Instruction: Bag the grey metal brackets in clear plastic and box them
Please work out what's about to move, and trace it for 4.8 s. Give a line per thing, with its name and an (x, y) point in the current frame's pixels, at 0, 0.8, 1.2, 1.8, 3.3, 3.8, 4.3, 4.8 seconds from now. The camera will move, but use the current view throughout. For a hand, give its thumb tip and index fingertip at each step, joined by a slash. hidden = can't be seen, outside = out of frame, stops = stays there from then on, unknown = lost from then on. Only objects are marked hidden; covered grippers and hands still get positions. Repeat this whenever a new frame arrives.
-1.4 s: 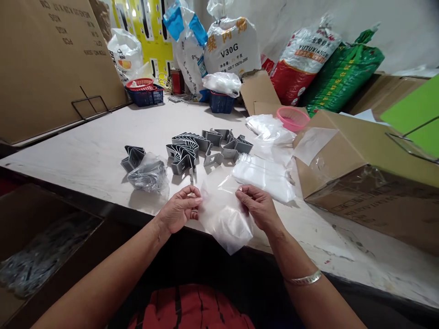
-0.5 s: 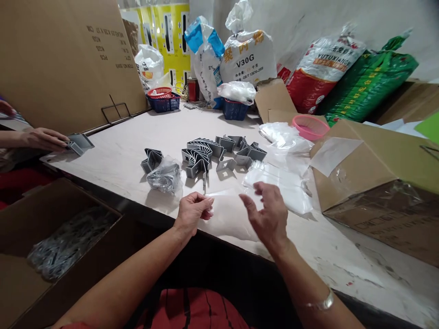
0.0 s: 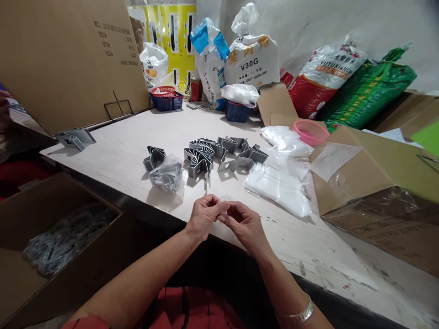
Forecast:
clear plastic bag: (223, 208) (237, 211) (237, 209) (234, 210) (198, 199) (213, 207) (226, 224) (237, 227)
grey metal bracket: (227, 167) (227, 167) (227, 167) (227, 167) (228, 169) (238, 165) (251, 220) (267, 237)
left hand: (231, 201)/(220, 210) (241, 221)/(234, 220) (237, 212)/(226, 216) (232, 218)/(218, 223) (192, 214)/(195, 219) (196, 214)/(207, 211) (218, 221)/(222, 218) (221, 221)/(232, 219)
right hand: (220, 214)/(222, 211) (239, 184)/(243, 190) (248, 190)/(247, 190) (241, 206)/(240, 210) (231, 167)/(237, 168) (236, 169)/(234, 168) (263, 205)/(249, 205) (280, 223)/(269, 221)

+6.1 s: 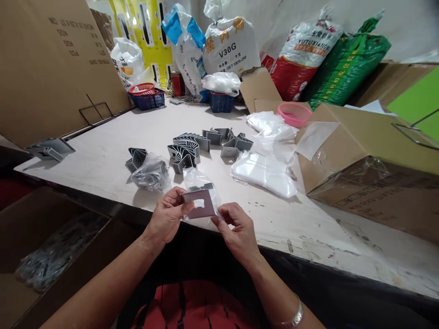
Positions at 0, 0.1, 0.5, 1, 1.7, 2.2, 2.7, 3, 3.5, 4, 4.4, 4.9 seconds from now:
clear plastic bag: (199, 194) (198, 196) (209, 209) (213, 209) (216, 201) (172, 170) (157, 182) (165, 172) stops
grey metal bracket: (200, 203) (200, 205) (209, 206) (213, 208) (215, 200) (172, 170) (157, 180) (166, 171) stops
bundle of bagged brackets: (150, 175) (150, 175) (150, 175) (150, 175) (150, 175) (151, 181) (145, 189) (154, 178) stops
clear plastic bag: hidden hidden hidden hidden hidden hidden hidden hidden hidden hidden (240, 168) (232, 183)
left hand: (195, 202)/(185, 198) (196, 206)/(187, 202) (203, 212)/(202, 206) (210, 219)/(208, 202) (212, 206)/(204, 194) (144, 176)/(147, 176) (144, 183)/(143, 182) (155, 172)/(147, 169) (160, 189)/(152, 186) (199, 203)/(195, 207) (230, 169)/(232, 173) (224, 176)/(219, 182)
right hand: (215, 217)/(219, 219) (220, 212)/(220, 221) (223, 205)/(222, 215) (221, 216)/(215, 210) (215, 199)/(213, 205) (172, 174)/(168, 174) (145, 204)/(149, 191) (193, 186)/(194, 173) (290, 152)/(285, 157) unknown

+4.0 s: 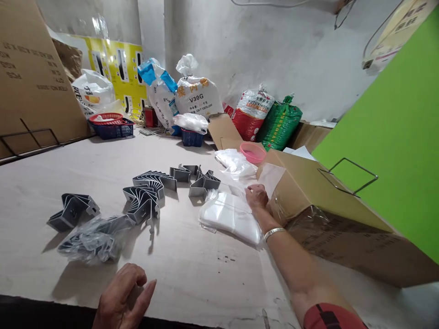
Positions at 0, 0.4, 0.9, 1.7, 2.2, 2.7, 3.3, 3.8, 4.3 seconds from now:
clear plastic bag: hidden (206, 225) (197, 245) (200, 256) (223, 227) (193, 236) (190, 253) (191, 258) (191, 273)
left hand: (152, 282)/(146, 291) (192, 233)/(197, 232) (185, 244)/(181, 246) (176, 253)/(169, 259) (191, 247)/(192, 254) (199, 239)/(193, 240) (198, 240)/(187, 249) (197, 243)/(188, 257) (187, 277)/(182, 279)

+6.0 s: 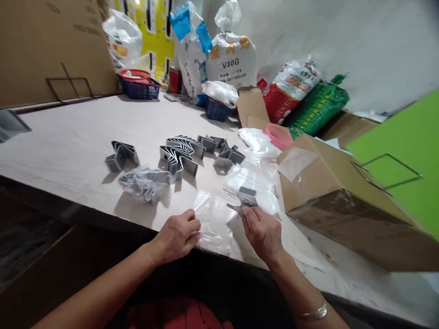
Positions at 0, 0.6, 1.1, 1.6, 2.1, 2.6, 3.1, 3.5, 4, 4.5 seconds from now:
clear plastic bag: (214, 222) (223, 223) (224, 221) (228, 227) (241, 231) (226, 213) (219, 222) (219, 222) (213, 225) (214, 217)
grey metal bracket: (245, 200) (278, 227) (251, 229) (272, 236) (244, 244) (222, 216) (214, 222) (217, 218) (213, 221) (214, 216)
left hand: (196, 233)/(196, 236) (208, 208)/(202, 218) (212, 206)/(209, 209) (217, 213)/(213, 217) (234, 226)/(226, 235) (229, 219)/(217, 218) (215, 223)/(205, 221) (211, 227)/(203, 231) (212, 214)/(205, 214) (213, 226)/(211, 227)
right hand: (244, 211)/(241, 211) (272, 235)/(270, 231) (252, 245)/(239, 234) (282, 234)/(270, 229) (261, 233)/(254, 233) (253, 220)/(254, 216) (241, 230)/(237, 237) (238, 220)/(239, 228) (228, 231)/(220, 223) (218, 218)/(207, 204)

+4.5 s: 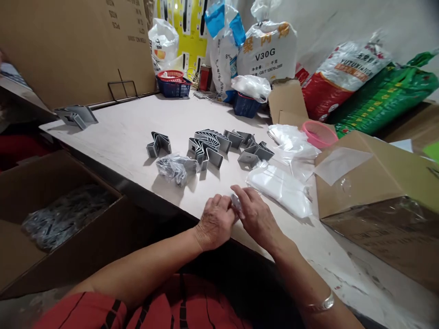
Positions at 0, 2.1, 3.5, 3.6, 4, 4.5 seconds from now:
clear plastic bag: (236, 205) (193, 164) hidden hidden hidden hidden
grey metal bracket: (236, 204) (195, 163) hidden hidden hidden hidden
left hand: (234, 213)/(232, 214) (210, 205)/(215, 196) (248, 203)/(236, 201) (249, 203)/(235, 202) (244, 191)/(233, 192) (248, 177)/(241, 175)

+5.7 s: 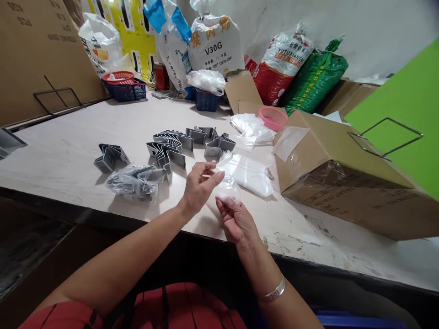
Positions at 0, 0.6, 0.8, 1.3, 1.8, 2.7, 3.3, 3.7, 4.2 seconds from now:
clear plastic bag: (223, 192) (210, 194) (213, 192) (212, 197) (200, 193) (194, 195) (197, 189) (196, 191) (197, 212)
grey metal bracket: (163, 160) (163, 160) (163, 160) (163, 160) (163, 160) (244, 211) (236, 217) (218, 231) (217, 224)
left hand: (222, 171)/(217, 172) (212, 196)/(213, 198) (212, 197)/(207, 195) (209, 199)/(202, 198) (208, 196)/(199, 200) (196, 188)/(185, 196) (200, 185)/(189, 193) (203, 187)/(193, 197) (210, 211)/(203, 219)
right hand: (224, 196)/(231, 195) (223, 198)/(230, 198) (229, 202)/(236, 196) (221, 200)/(231, 197) (190, 164)/(198, 164) (235, 200)/(235, 200) (243, 218)/(237, 214) (235, 218)/(223, 219) (227, 213)/(218, 213)

